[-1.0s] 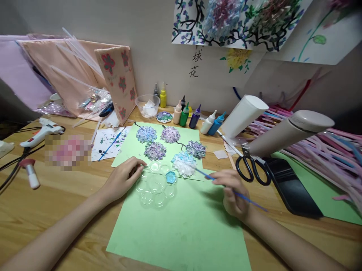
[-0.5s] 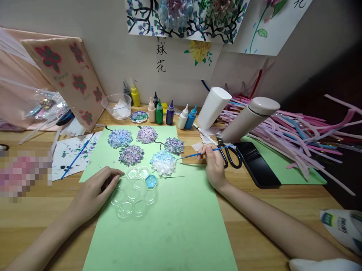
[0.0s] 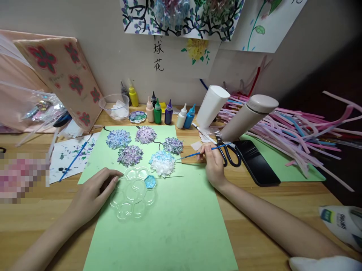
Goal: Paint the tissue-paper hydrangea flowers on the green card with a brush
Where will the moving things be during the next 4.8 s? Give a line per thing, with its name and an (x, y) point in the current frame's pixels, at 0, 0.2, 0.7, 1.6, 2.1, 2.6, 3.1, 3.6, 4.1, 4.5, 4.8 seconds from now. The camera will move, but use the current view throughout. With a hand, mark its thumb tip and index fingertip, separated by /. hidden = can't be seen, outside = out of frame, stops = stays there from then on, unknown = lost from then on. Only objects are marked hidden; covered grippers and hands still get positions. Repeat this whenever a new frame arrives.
blue paintbrush: (200, 154) (200, 153) (200, 151) (202, 151) (184, 189) (180, 189) (180, 188) (203, 168) (198, 161) stops
right hand: (206, 146)/(201, 154) (206, 145)/(200, 153) (206, 142)/(201, 150) (206, 144)/(201, 152) (183, 190)/(174, 192) (179, 193)/(170, 193) (181, 189)/(170, 192) (207, 166)/(200, 172) (202, 158)/(198, 161) (200, 158)/(196, 161) (201, 159)/(195, 163)

